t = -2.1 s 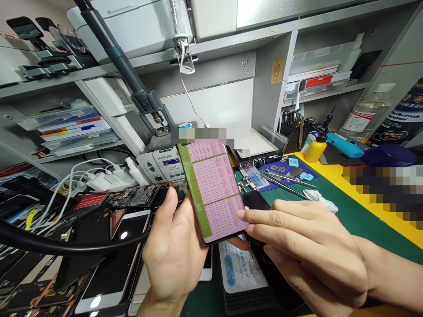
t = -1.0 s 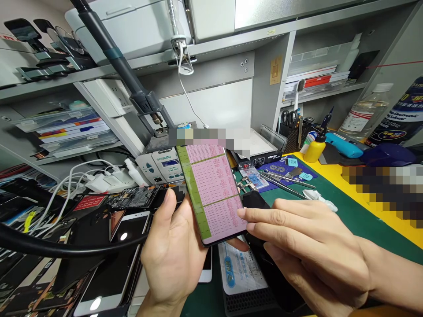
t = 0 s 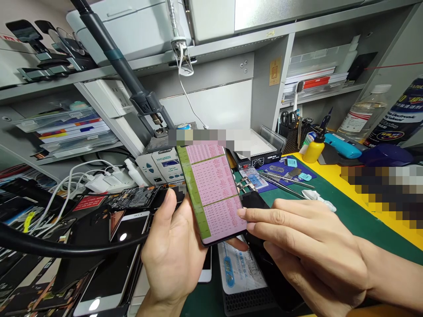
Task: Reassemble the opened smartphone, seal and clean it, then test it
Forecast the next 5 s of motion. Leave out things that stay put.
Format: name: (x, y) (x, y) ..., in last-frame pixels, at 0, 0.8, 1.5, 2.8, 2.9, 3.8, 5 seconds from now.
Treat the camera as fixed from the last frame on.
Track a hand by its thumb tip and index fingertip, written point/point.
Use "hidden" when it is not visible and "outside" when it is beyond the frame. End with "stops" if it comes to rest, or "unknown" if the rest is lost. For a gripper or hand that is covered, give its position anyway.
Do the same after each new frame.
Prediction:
smartphone with pink and green display: (211, 188) (211, 190) (211, 193) (216, 196) stops
black iPhone with pill-shaped cutout: (264, 247) (264, 247) (269, 240) (267, 185) (267, 176) (266, 171) (267, 171)
left hand: (172, 184)/(211, 171) (173, 186)/(215, 173) (180, 189)/(221, 171) (179, 190)/(224, 178) (180, 190)/(224, 178) (180, 190)/(227, 180) (179, 189)/(227, 182)
right hand: (272, 249)/(244, 233) (267, 235)/(282, 235) (270, 253)/(288, 249) (278, 213)/(279, 175) (273, 202)/(277, 167) (266, 195)/(275, 160) (267, 196)/(275, 162)

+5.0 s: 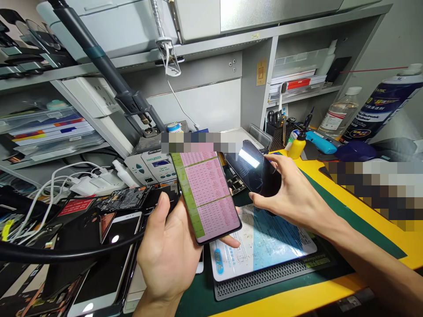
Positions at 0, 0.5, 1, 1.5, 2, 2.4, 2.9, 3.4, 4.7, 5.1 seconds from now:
smartphone with pink and green display: (206, 192) (206, 192) (205, 190) (208, 193) (209, 192) (235, 225) (249, 241) (248, 249) stops
black iPhone with pill-shaped cutout: (253, 169) (254, 169) (255, 169) (256, 168) (258, 165) (279, 147) (264, 147) (229, 168) (229, 177) (231, 178)
left hand: (168, 190)/(215, 180) (168, 191)/(214, 180) (168, 190)/(218, 182) (218, 208)/(217, 189) (209, 201)/(208, 180) (239, 202)/(239, 209) (269, 251)/(234, 239) (218, 152)/(250, 157) (212, 163)/(246, 161) (213, 164)/(245, 159)
right hand: (253, 192)/(260, 160) (253, 191)/(261, 159) (253, 191)/(261, 158) (253, 190)/(262, 157) (254, 187)/(266, 152) (265, 172)/(298, 131) (259, 177)/(278, 136) (233, 193)/(225, 156) (248, 189)/(240, 162) (245, 179)/(238, 166)

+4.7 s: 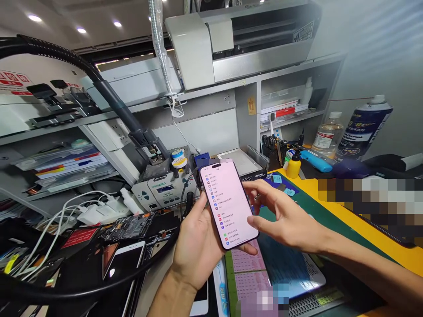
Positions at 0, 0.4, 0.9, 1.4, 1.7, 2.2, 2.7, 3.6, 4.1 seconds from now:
right hand: (247, 215)/(237, 188) (243, 205)/(236, 192) (245, 210)/(238, 193) (247, 210)/(237, 191) (246, 202)/(238, 193) (245, 208)/(238, 192) (244, 209)/(235, 192) stops

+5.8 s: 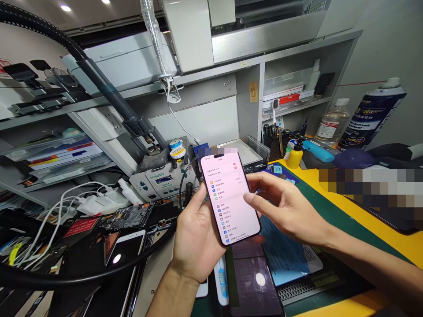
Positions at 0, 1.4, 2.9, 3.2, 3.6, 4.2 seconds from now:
right hand: (244, 194)/(238, 186) (245, 206)/(237, 182) (245, 213)/(235, 179) (244, 204)/(234, 179) (246, 211)/(235, 180) (244, 201)/(234, 179)

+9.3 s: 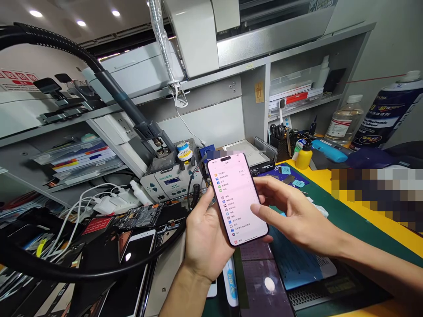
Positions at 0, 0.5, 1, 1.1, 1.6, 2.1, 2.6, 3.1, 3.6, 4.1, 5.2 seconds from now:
black iPhone with pill-shaped cutout: (238, 199) (238, 199) (238, 199) (237, 199) (238, 199) (237, 199) (237, 199) (238, 200) (239, 201) (238, 203) (199, 172)
left hand: (217, 186)/(248, 180) (215, 186)/(246, 181) (216, 186)/(247, 180) (216, 186)/(246, 180) (216, 186)/(247, 180) (216, 186)/(245, 180) (216, 186)/(246, 180) (216, 188)/(246, 181) (217, 189)/(245, 182) (216, 187)/(245, 181) (183, 175)/(204, 160)
right hand: (251, 204)/(243, 184) (251, 203)/(243, 185) (253, 213)/(244, 184) (254, 215)/(244, 184) (252, 207)/(243, 185) (252, 215)/(244, 186) (251, 206)/(243, 184) (253, 212)/(245, 188) (252, 214)/(246, 195) (253, 219)/(242, 187) (267, 210)/(250, 196)

